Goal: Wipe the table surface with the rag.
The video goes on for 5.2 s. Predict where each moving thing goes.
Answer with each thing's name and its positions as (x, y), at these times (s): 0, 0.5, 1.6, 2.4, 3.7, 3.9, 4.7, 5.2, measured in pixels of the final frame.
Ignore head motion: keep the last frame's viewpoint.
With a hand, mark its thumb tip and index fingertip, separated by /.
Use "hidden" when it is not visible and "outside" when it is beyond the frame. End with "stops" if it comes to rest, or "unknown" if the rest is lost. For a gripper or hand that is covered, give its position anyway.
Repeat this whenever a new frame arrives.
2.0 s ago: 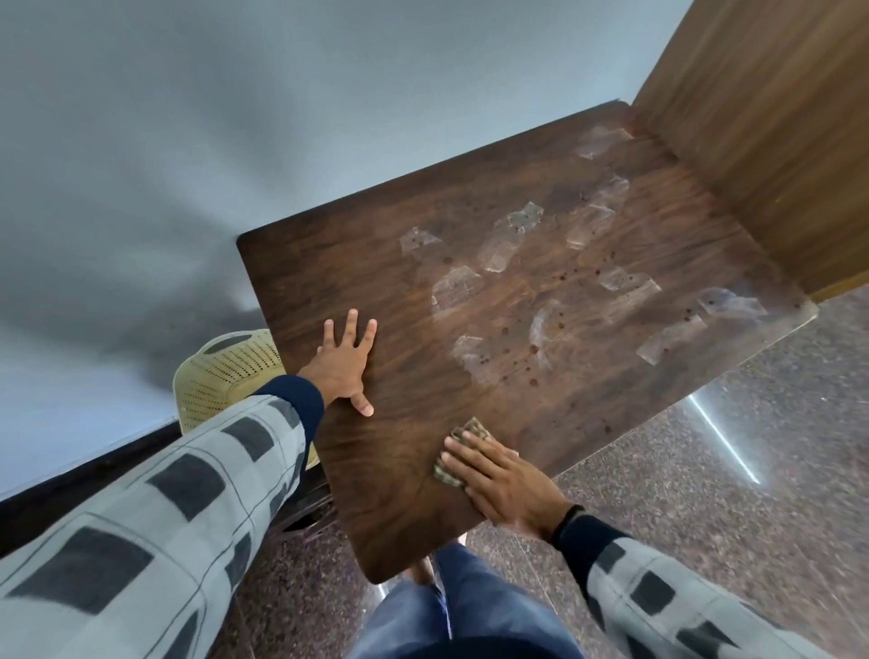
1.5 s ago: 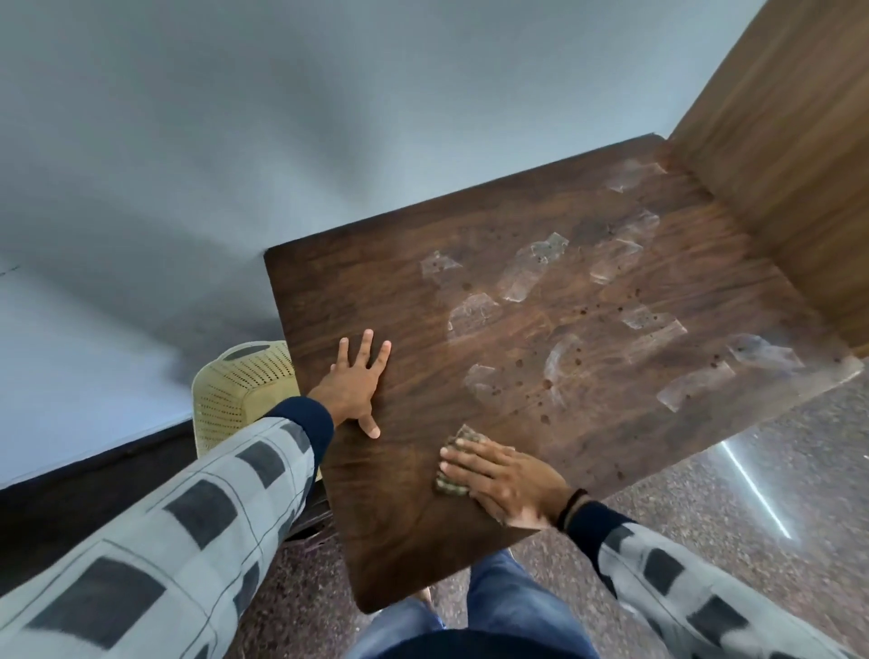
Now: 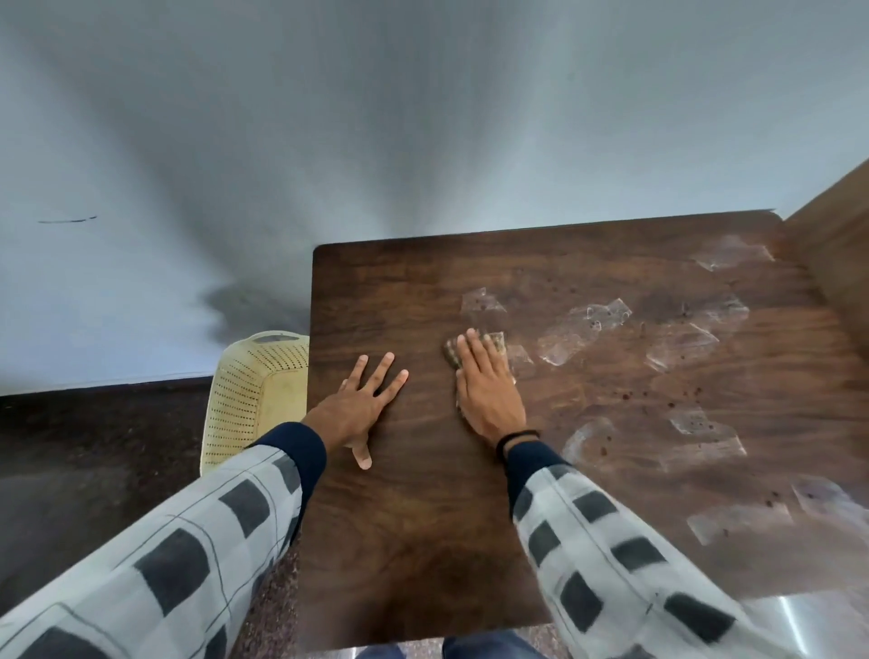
checkered rag: (472, 351) (451, 345) (437, 288) (429, 276) (450, 331) (480, 295) (476, 357) (502, 382)
right hand: (463, 370)/(465, 338) (447, 366)/(443, 334) (436, 303)/(430, 276) (424, 292)/(419, 271) (448, 352)/(445, 323) (468, 311)/(475, 285) (474, 377)/(472, 344) (495, 403)/(501, 368)

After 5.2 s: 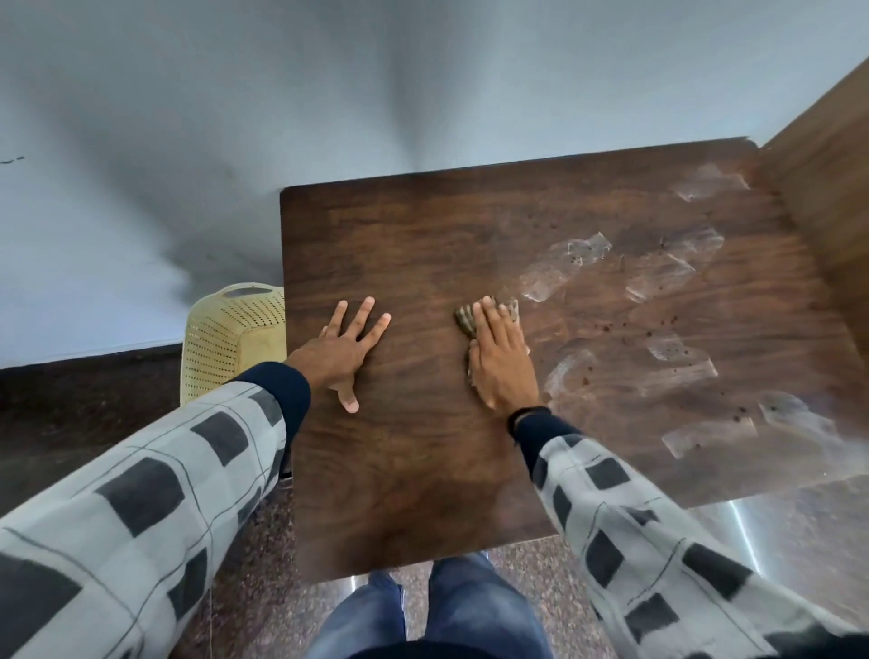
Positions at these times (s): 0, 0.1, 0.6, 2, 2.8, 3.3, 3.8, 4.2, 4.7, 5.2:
checkered rag: (485, 319) (463, 363) (456, 421) (473, 476) (526, 433) (505, 480) (522, 475) (510, 468) (519, 413) (516, 337)
left hand: (345, 416)/(381, 316) (346, 415)/(382, 316) (348, 418)/(382, 317) (379, 432)/(414, 328) (401, 454)/(432, 349) stops
right hand: (478, 341)/(483, 306) (459, 392)/(456, 354) (463, 451)/(447, 412) (468, 510)/(466, 467) (518, 459)/(524, 419) (499, 516)/(497, 472) (522, 506)/(514, 463) (512, 499)/(498, 459) (523, 440)/(510, 402) (515, 357)/(508, 322)

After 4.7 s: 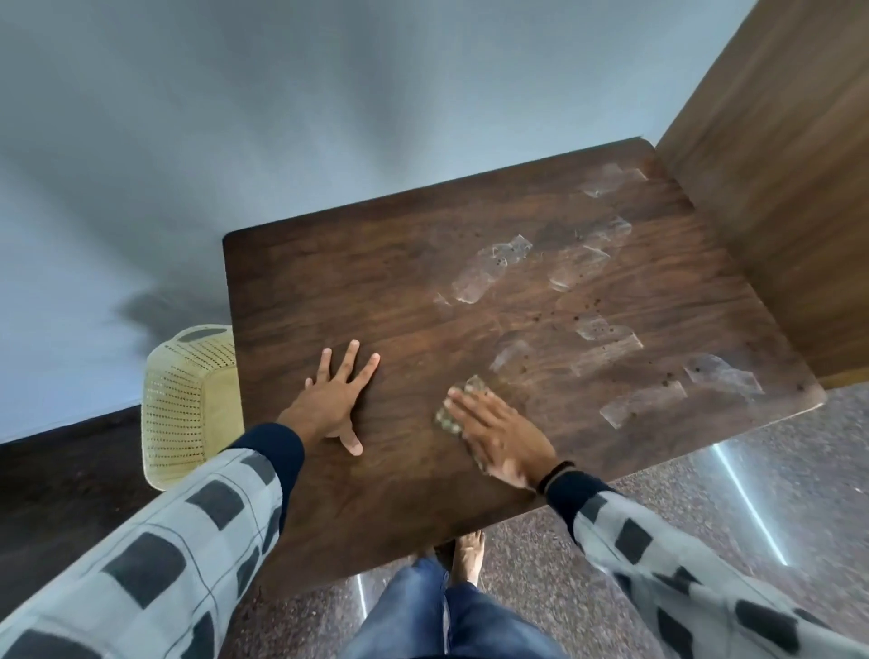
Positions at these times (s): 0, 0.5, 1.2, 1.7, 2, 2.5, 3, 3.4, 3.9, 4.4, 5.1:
checkered rag: (462, 406) (451, 337) (411, 318) (423, 281) (423, 298) (416, 287) (403, 254) (394, 245) (398, 214) (410, 200) (399, 250)
left hand: (353, 458)/(373, 358) (351, 458)/(371, 356) (353, 454)/(372, 353) (355, 454)/(372, 353) (379, 357)/(355, 283) (381, 335)/(350, 261) stops
right hand: (468, 431)/(452, 398) (452, 355)/(444, 325) (415, 337)/(401, 311) (424, 298)/(414, 274) (420, 320)/(412, 293) (415, 310)/(406, 282) (403, 273)/(392, 249) (395, 265)/(383, 240) (399, 232)/(389, 207) (411, 212)/(408, 193) (404, 269)/(390, 245)

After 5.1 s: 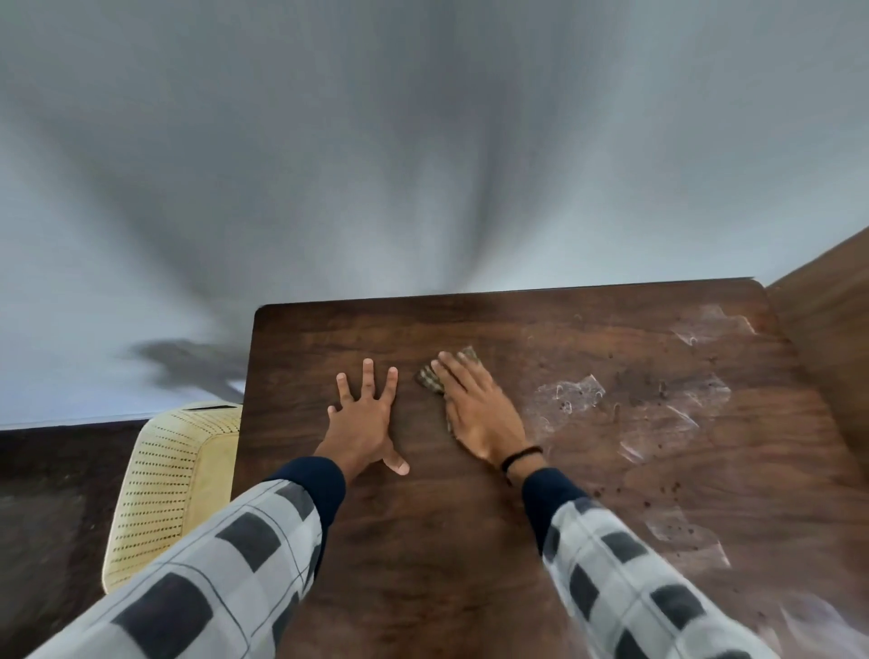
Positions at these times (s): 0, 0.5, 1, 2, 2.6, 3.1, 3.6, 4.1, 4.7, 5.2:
checkered rag: (448, 371) (466, 348) (477, 347) (504, 405) (475, 455) (505, 451) (560, 479) (509, 532) (512, 561) (521, 569)
left hand: (404, 475)/(391, 369) (404, 475)/(391, 369) (406, 475)/(392, 368) (404, 477)/(392, 370) (405, 478)/(393, 371) (403, 479)/(392, 371) (403, 481)/(392, 373) (447, 517)/(441, 407) (445, 567)/(454, 442) (447, 570)/(456, 442)
right hand: (449, 397)/(439, 361) (462, 373)/(456, 336) (474, 372)/(469, 338) (492, 430)/(499, 392) (470, 489)/(468, 443) (504, 482)/(502, 437) (551, 508)/(557, 462) (500, 571)/(499, 519) (500, 599)/(501, 548) (516, 604)/(513, 553)

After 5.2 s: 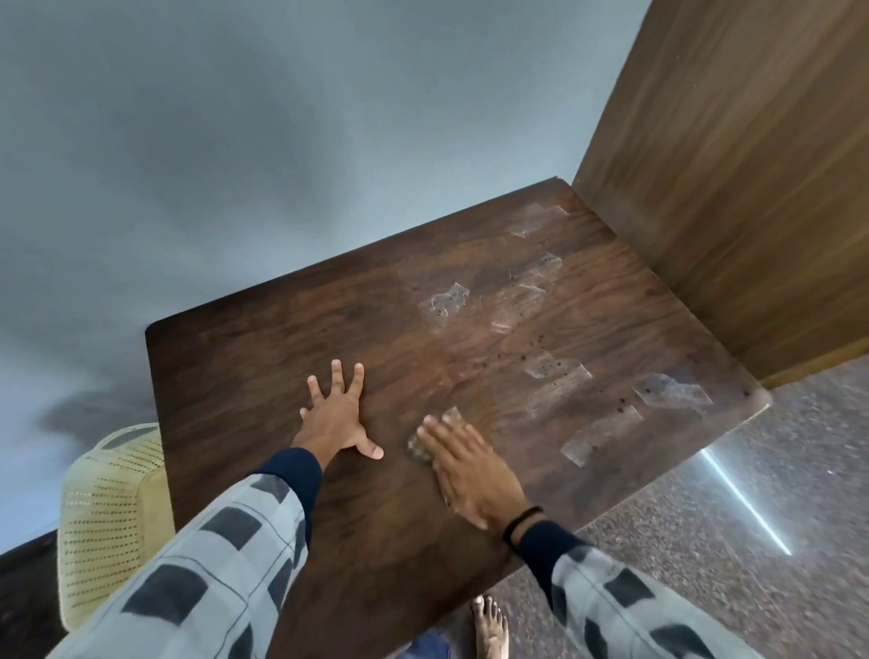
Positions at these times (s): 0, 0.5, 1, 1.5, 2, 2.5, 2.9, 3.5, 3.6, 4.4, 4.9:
checkered rag: (436, 435) (492, 431) (521, 479) (512, 461) (466, 435) (502, 439) (513, 438) (543, 439) (494, 460) (465, 396) (416, 350)
right hand: (439, 461)/(427, 426) (491, 453)/(486, 416) (521, 509)/(517, 468) (501, 488)/(501, 449) (459, 459)/(454, 426) (502, 466)/(492, 428) (510, 463)/(507, 423) (527, 460)/(533, 424) (487, 488)/(483, 448) (456, 416)/(455, 383) (413, 368)/(404, 341)

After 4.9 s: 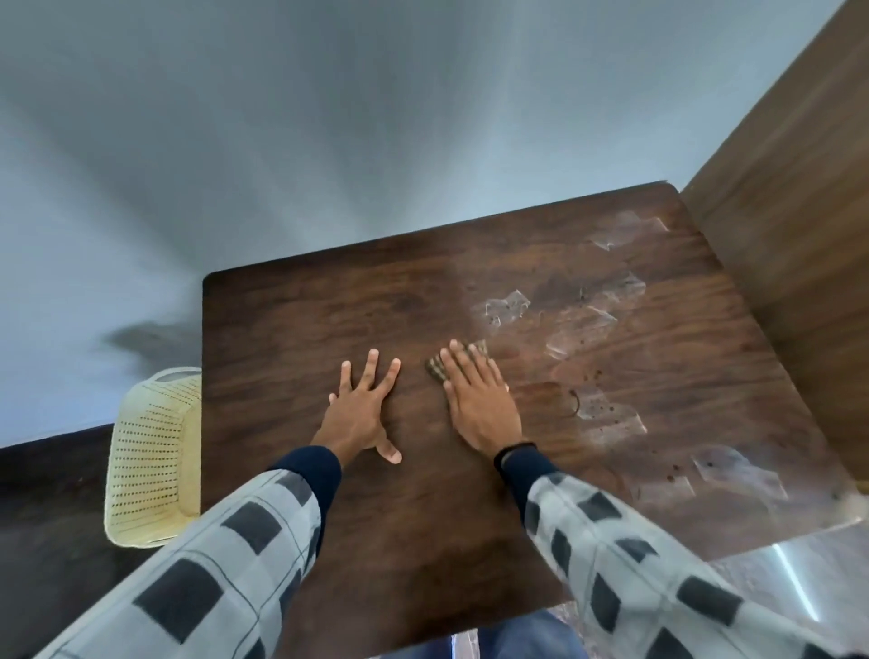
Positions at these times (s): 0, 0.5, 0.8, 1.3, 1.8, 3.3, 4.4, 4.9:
checkered rag: (458, 361) (476, 319) (451, 322) (462, 270) (475, 251) (467, 286) (510, 291) (499, 344)
left hand: (396, 468)/(395, 361) (396, 468)/(395, 361) (395, 467)/(393, 360) (395, 465)/(392, 359) (413, 399)/(386, 306) (417, 347)/(384, 271) stops
right hand: (450, 380)/(447, 348) (469, 336)/(470, 307) (444, 339)/(441, 309) (453, 286)/(454, 259) (465, 269)/(471, 246) (459, 303)/(458, 277) (495, 307)/(506, 283) (488, 360)/(493, 331)

